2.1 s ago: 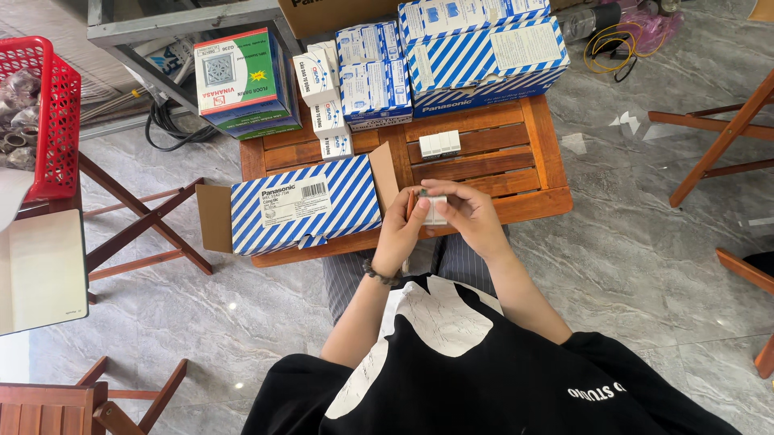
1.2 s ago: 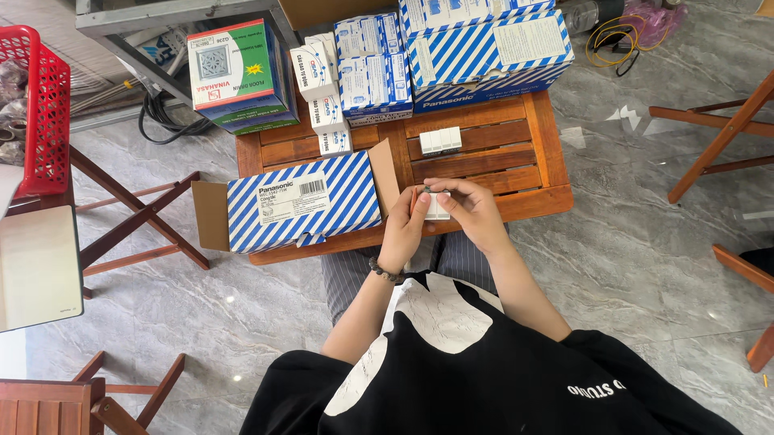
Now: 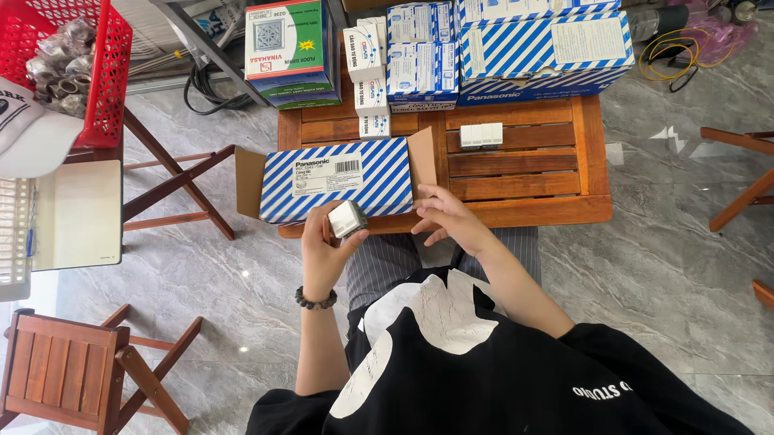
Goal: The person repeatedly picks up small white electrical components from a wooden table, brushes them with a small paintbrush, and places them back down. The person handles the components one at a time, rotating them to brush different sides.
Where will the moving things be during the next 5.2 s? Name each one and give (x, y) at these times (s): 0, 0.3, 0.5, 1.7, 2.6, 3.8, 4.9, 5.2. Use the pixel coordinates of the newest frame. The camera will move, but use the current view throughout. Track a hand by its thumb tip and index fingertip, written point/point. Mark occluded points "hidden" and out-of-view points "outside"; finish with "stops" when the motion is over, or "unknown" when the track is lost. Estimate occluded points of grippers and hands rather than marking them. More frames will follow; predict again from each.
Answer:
white and green electrical switch module: (346, 219) (336, 222) (327, 212) hidden hidden (337, 193) hidden hidden
small paintbrush with orange wooden handle: (327, 228) (313, 231) (308, 221) (304, 207) (304, 203) (327, 230) (338, 264) (339, 262)
left hand: (365, 230)/(340, 203) (350, 235)/(326, 208) (339, 228)/(315, 198) (335, 208)/(335, 187) (334, 206)/(336, 187) (352, 228)/(353, 212) (354, 248)/(351, 242) (352, 246)/(349, 239)
right hand: (419, 210)/(417, 186) (422, 190)/(419, 152) (423, 168)/(411, 120) (423, 172)/(400, 139) (423, 176)/(400, 145) (426, 190)/(403, 158) (416, 211)/(399, 191) (410, 228)/(400, 205)

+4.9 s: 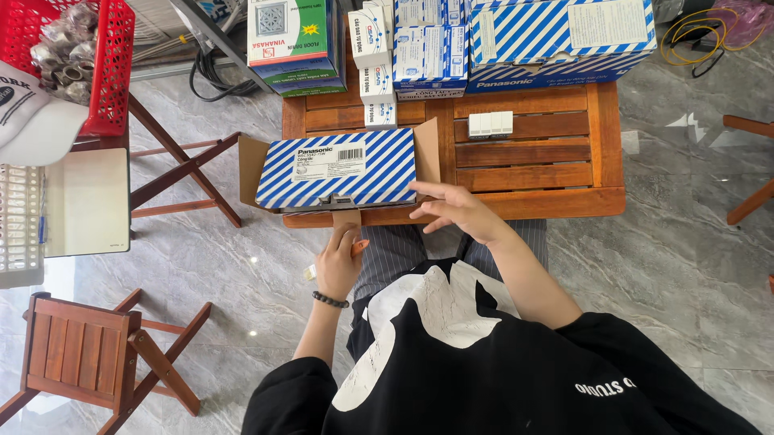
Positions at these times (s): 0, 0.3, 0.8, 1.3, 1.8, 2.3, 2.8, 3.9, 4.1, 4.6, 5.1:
white and green electrical switch module: (502, 123) (502, 123) (502, 123) (501, 128) (539, 144) (533, 124) (510, 160) stops
small paintbrush with orange wooden handle: (346, 256) (347, 254) (360, 252) (363, 251) (365, 250) (407, 237) (430, 209) (468, 239) (471, 233) (458, 242) (448, 239)
left hand: (362, 241)/(359, 234) (360, 239)/(357, 232) (364, 239)/(368, 234) (369, 239)/(372, 235) (379, 238)/(390, 231) (397, 233)/(421, 226) (432, 219)/(450, 199) (493, 221)/(503, 216) (489, 220)/(505, 213) (491, 224)/(494, 221) (487, 229)/(493, 216)
right hand: (425, 205)/(408, 184) (419, 222)/(409, 198) (492, 152)/(506, 120) (491, 143)/(503, 104) (524, 159)/(537, 128) (544, 130)/(540, 88) (525, 139)/(501, 123) (519, 150)/(512, 141) (520, 151)/(509, 143) (527, 151)/(505, 142) (520, 156)/(507, 141)

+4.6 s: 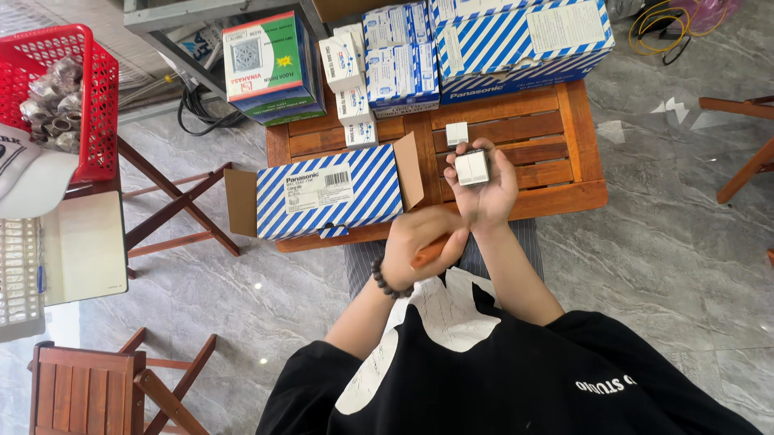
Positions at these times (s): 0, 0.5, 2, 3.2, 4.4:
small paintbrush with orange wooden handle: (435, 249) (427, 247) (427, 225) (413, 239) (408, 223)
left hand: (465, 228)/(468, 225) (462, 233)/(467, 220) (425, 214)/(443, 212) (423, 219)/(440, 217) (417, 216)/(432, 214)
right hand: (498, 154)/(476, 147) (493, 159)/(479, 146) (497, 158)/(466, 153) (501, 159)/(469, 155) (494, 155)/(459, 152)

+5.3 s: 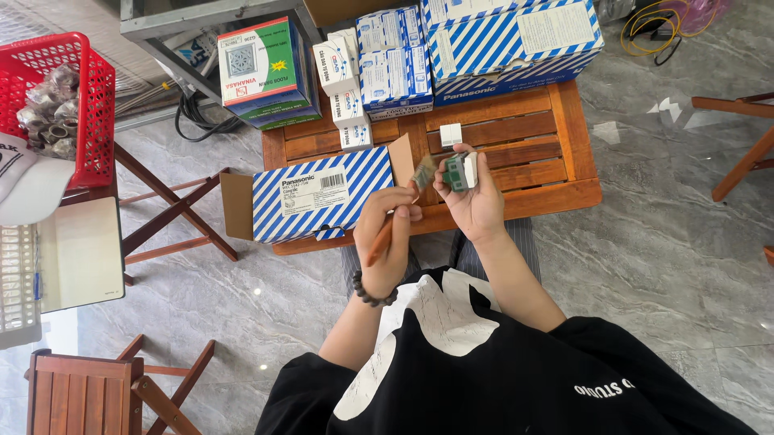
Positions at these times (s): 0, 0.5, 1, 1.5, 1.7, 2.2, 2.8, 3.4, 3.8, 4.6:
small paintbrush with orange wooden handle: (398, 214) (388, 206) (398, 218) (405, 216) (395, 217) (389, 213) (389, 214) (404, 213) (406, 213) (424, 222)
left hand: (405, 204)/(417, 207) (396, 201)/(410, 196) (405, 206)/(417, 204) (407, 210)/(419, 211) (403, 209)/(416, 208) (397, 205)/(412, 207) (397, 205)/(410, 211) (413, 210)/(426, 214) (419, 212)/(432, 217) (435, 215)/(445, 224)
right hand: (485, 154)/(457, 146) (475, 160)/(447, 154) (476, 159)/(449, 155) (475, 161)/(447, 158) (477, 160)/(450, 157) (474, 161)/(446, 158) (476, 159)/(450, 154) (483, 157)/(456, 151) (488, 155)/(462, 149) (492, 155)/(466, 148)

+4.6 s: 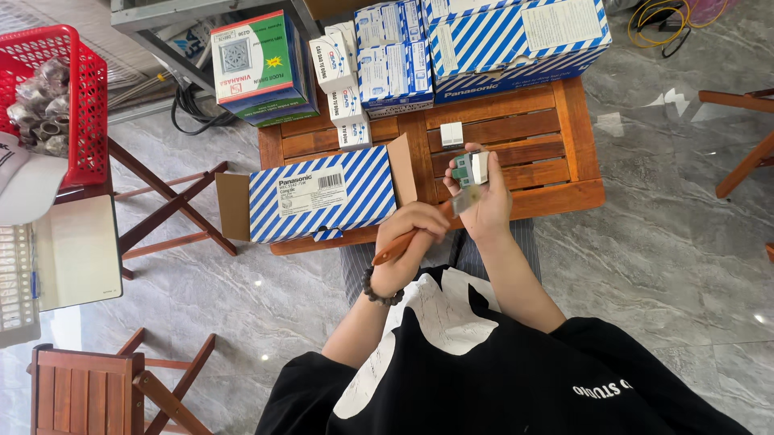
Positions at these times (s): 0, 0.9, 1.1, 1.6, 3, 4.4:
white and green electrical switch module: (472, 169) (469, 177) (469, 177) (472, 183) (468, 215) (468, 192)
small paintbrush with orange wooden handle: (424, 227) (411, 217) (398, 204) (390, 209) (390, 218) (387, 216)
left hand: (435, 220)/(446, 229) (418, 208)/(426, 213) (407, 199)/(418, 206) (395, 202)/(393, 199) (399, 210)/(392, 212) (396, 210)/(393, 212)
right hand: (495, 155)/(468, 148) (488, 157)/(462, 154) (487, 158)/(462, 154) (484, 161)/(464, 163) (456, 190)/(447, 205) (484, 175)/(456, 172)

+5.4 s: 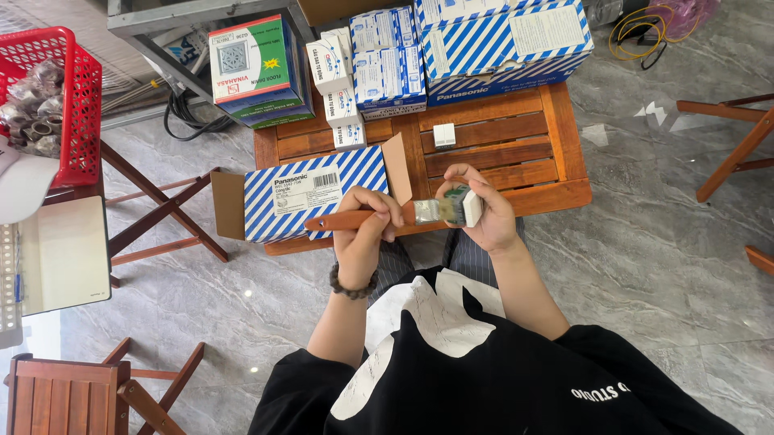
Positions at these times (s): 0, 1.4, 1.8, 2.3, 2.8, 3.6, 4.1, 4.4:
white and green electrical switch module: (463, 207) (454, 215) (447, 226) (453, 217) (460, 212) (485, 203) (486, 204) (481, 198)
small paintbrush with orange wooden handle: (379, 217) (382, 213) (389, 208) (385, 219) (382, 214) (417, 239) (423, 247) (433, 241)
left hand: (388, 207)/(385, 208) (380, 195)/(391, 205) (390, 193)/(398, 201) (389, 207)/(397, 216) (393, 204)/(397, 213) (424, 241)/(433, 246) (438, 250)/(447, 253) (444, 249)/(450, 250)
right hand: (473, 180)/(447, 174) (433, 240)/(441, 215) (422, 248)/(432, 223) (426, 230)/(437, 205) (432, 230)/(442, 202) (494, 182)/(468, 187) (496, 177)/(479, 185) (497, 175)/(480, 181)

